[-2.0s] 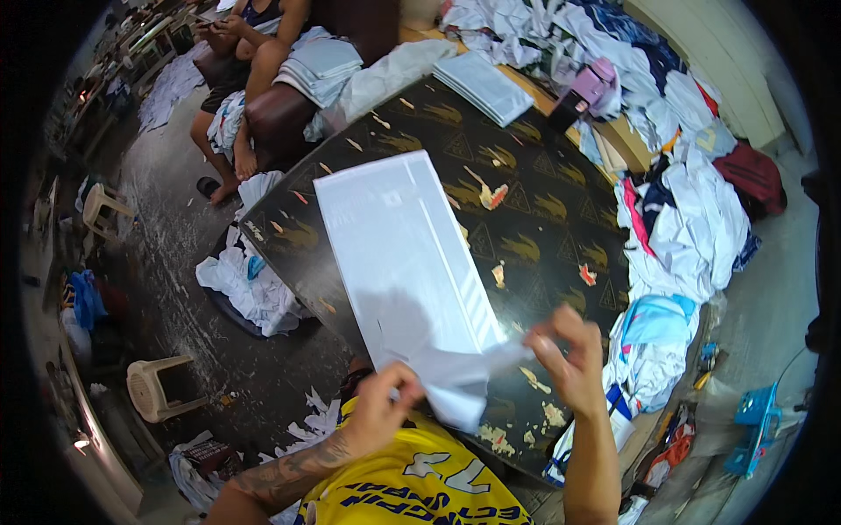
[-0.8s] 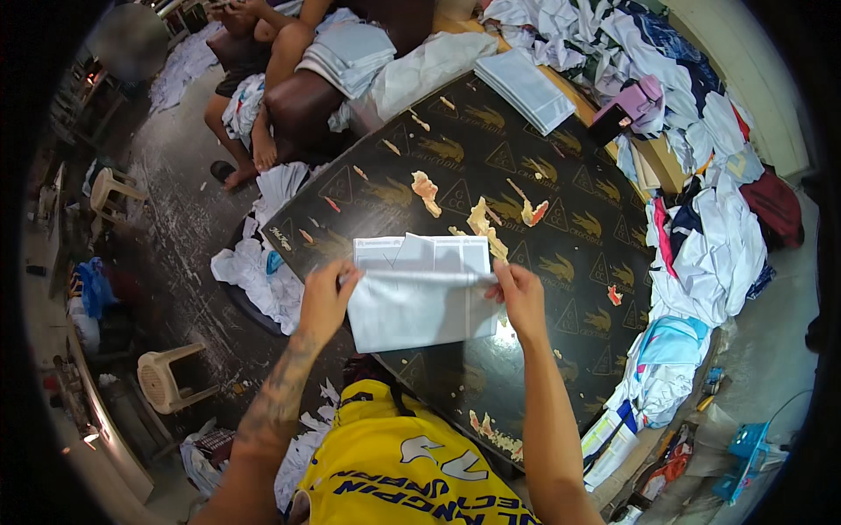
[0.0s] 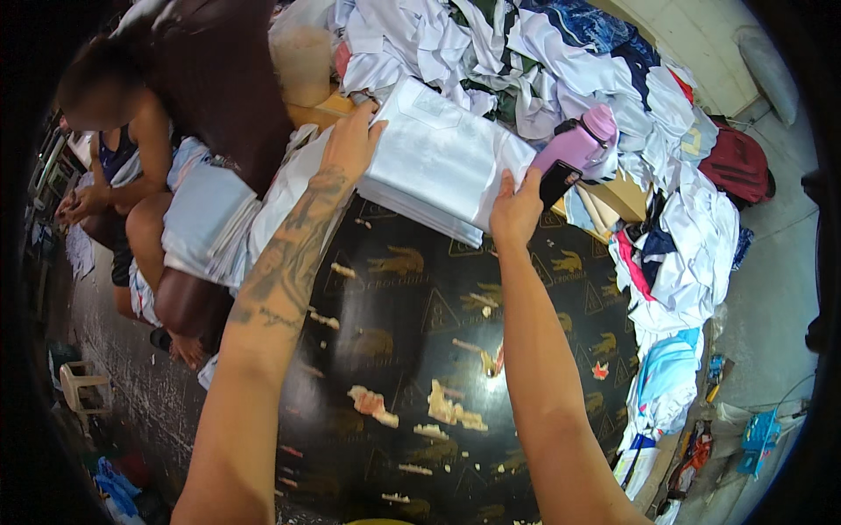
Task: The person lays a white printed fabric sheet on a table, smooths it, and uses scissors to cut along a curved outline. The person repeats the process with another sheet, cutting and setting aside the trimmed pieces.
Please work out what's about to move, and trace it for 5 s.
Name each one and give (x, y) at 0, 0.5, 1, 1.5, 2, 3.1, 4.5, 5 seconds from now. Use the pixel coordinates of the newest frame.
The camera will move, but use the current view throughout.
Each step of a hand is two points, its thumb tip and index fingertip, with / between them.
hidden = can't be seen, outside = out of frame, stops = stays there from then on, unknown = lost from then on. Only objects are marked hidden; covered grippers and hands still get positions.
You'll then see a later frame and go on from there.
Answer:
small folded white fabric: (447, 155) (431, 179) stops
white sheet with navy PHANTOM jersey print: (696, 243) (696, 243) (696, 243) (690, 244) (707, 267) (601, 523) (467, 438) (487, 385)
left hand: (383, 132)/(375, 121) (411, 204)/(407, 225) (443, 263)/(427, 262) (461, 355)/(451, 320) (450, 378)/(441, 340) outside (308, 417)/(280, 385) (422, 263)/(395, 213)
right hand: (506, 178)/(521, 176) (517, 286)/(531, 282) (543, 460)/(548, 460) (701, 275)/(714, 281) (663, 326)/(678, 314) outside/(586, 511) outside/(516, 507) (569, 409)/(594, 385)

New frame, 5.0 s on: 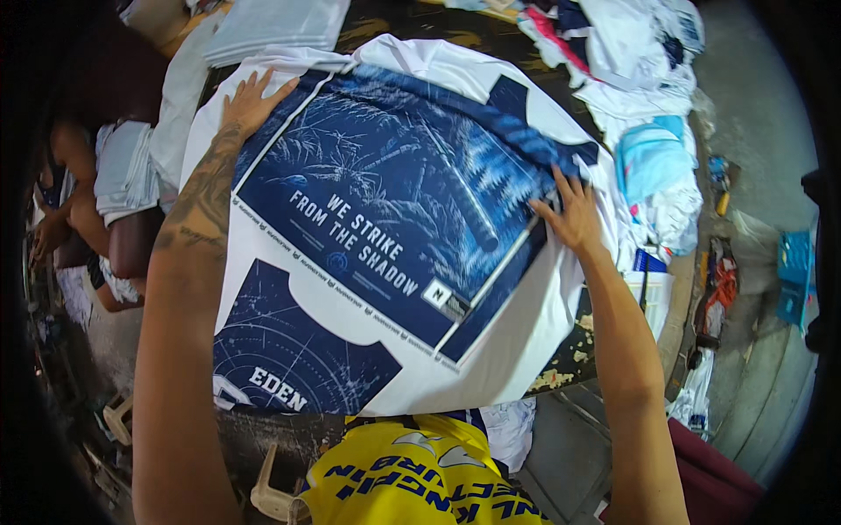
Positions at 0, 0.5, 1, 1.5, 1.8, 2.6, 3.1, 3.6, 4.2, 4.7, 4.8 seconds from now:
white sheet with navy PHANTOM jersey print: (401, 197) (435, 197) (441, 219) (439, 245) (429, 229) (411, 198) (427, 189) (401, 174) (427, 187) (477, 283) (483, 284)
white sheet with navy EDEN 28 jersey print: (296, 357) (305, 364) (314, 383) (326, 374) (316, 370) (298, 359) (311, 364) (298, 353) (258, 346) stops
large black scissors: (634, 317) (632, 312) (565, 411) (523, 391) (506, 382) (422, 334) (344, 287) (259, 222) (605, 310) (638, 312) (638, 312)
left hand: (292, 96)/(259, 69) (474, 398)/(480, 364) (488, 403)/(485, 398) (495, 405)/(494, 400) (497, 407)/(495, 402) (500, 417)/(497, 407) (502, 412)/(500, 412) (278, 273)/(272, 279) (317, 255)/(282, 239) (470, 377)/(460, 359) (486, 379)/(471, 352)
right hand: (526, 214)/(555, 181) (614, 338)/(629, 328) (577, 429)/(575, 411) (534, 424)/(548, 410) (516, 422)/(530, 404) (425, 376)/(457, 363) (341, 331)/(388, 329) (252, 256)/(305, 266) (587, 316)/(599, 311) (537, 368)/(561, 325) (518, 365)/(519, 325)

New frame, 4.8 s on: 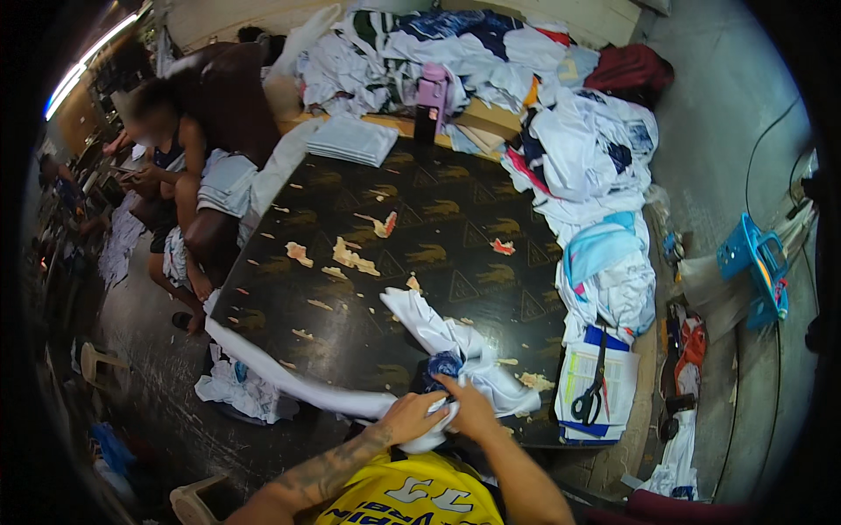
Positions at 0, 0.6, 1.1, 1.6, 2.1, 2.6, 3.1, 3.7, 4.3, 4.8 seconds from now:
white sheet with navy PHANTOM jersey print: (453, 361) (596, 210) stops
white sheet with navy EDEN 28 jersey print: (296, 381) (200, 342) (366, 333) (381, 343) (394, 311) (400, 307) (358, 343) (396, 332) (396, 336) (394, 312)
left hand: (425, 409)/(418, 385) (127, 260)/(120, 245) (271, 315)/(255, 295) (303, 240)/(286, 216) (323, 193)/(317, 178) (275, 376)/(309, 374) (181, 368)/(166, 351) (284, 220)/(278, 221) (295, 204)/(285, 199) (370, 287)/(368, 263)
right hand: (459, 410)/(463, 371) (305, 408)/(306, 387) (503, 415)/(525, 395) (488, 311)/(503, 283) (511, 253)/(524, 234) (507, 437)/(487, 426) (555, 487)/(573, 474) (562, 294)/(562, 307) (548, 266)/(552, 275) (517, 408)/(527, 412)

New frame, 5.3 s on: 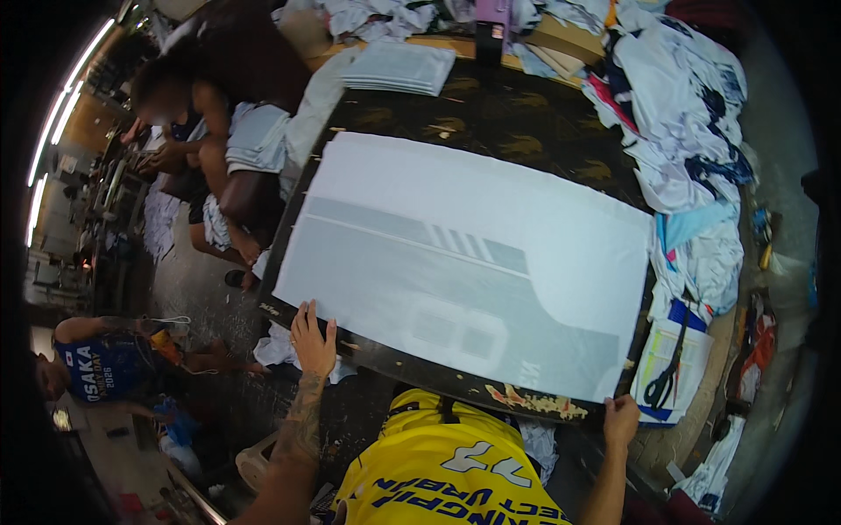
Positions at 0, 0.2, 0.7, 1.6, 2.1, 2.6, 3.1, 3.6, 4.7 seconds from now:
white sheet with navy PHANTOM jersey print: (690, 164) (690, 164) (690, 164) (690, 164) (690, 164) (755, 148) (781, 206) (396, 385) (432, 262)
white sheet with navy EDEN 28 jersey print: (460, 262) (457, 261) (462, 256) (479, 261) stops
left hand: (326, 317)/(303, 297) (322, 274)/(303, 253) (367, 185)/(365, 165) (551, 365)/(573, 344) (512, 262)/(518, 229) (516, 152)/(523, 115) unknown
right hand: (612, 396)/(617, 399) (599, 335)/(609, 320) (600, 284)/(606, 259) (580, 394)/(593, 395) (658, 309)/(669, 313) unknown

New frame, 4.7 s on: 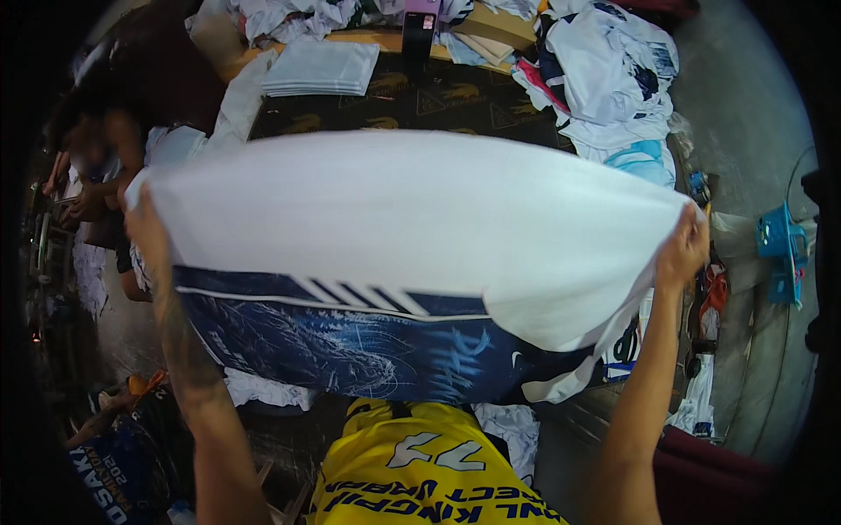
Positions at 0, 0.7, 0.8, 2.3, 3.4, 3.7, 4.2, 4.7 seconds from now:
white sheet with navy PHANTOM jersey print: (401, 282) (378, 287) (378, 287) (418, 291) (430, 280) (440, 269) (399, 264) (392, 256)
left hand: (146, 186)/(145, 193) (249, 208)/(241, 202) (256, 242)/(248, 234) (250, 194)/(243, 196) (470, 391)/(488, 373) (513, 293)/(519, 270) (319, 320)/(289, 300) (226, 281)/(206, 269)
right hand: (690, 211)/(683, 217) (557, 254)/(564, 245) (544, 297)/(548, 289) (621, 273)/(618, 285) (555, 366)/(562, 367) (550, 364)/(556, 366) (570, 360)/(576, 370) (574, 358)/(579, 363)

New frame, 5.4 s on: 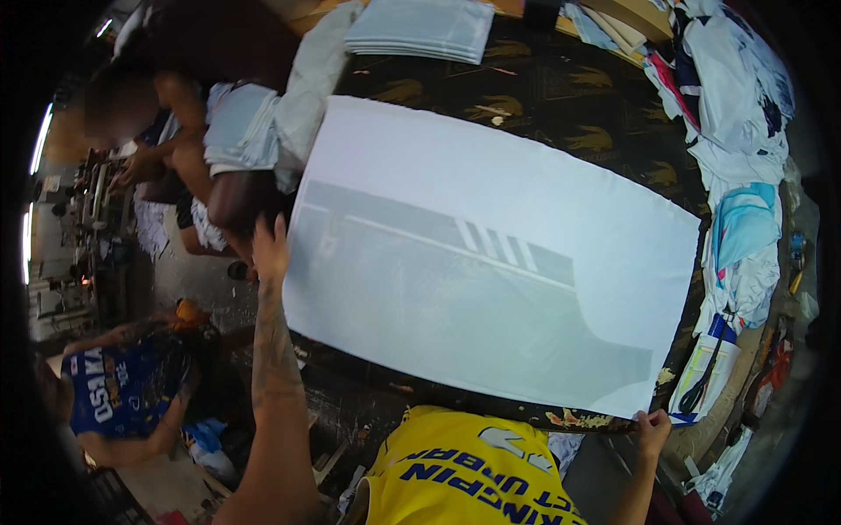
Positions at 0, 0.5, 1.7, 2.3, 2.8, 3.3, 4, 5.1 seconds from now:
white sheet with navy PHANTOM jersey print: (480, 262) (483, 250) (487, 238) (488, 248) (497, 254) (497, 254) (497, 254) (541, 284)
left hand: (282, 215)/(276, 217) (261, 283)/(260, 287) (192, 451)/(173, 372) (179, 478)/(148, 402) (391, 398)/(392, 386) (417, 431)/(415, 426) (431, 366)/(429, 359) (660, 273)/(664, 271)
right hand: (642, 411)/(647, 417) (677, 398)/(676, 408) (641, 388)/(643, 395) (650, 390)/(651, 399) (364, 477)/(347, 403) (306, 504)/(285, 475) (349, 432)/(348, 414) (626, 417)/(632, 411)

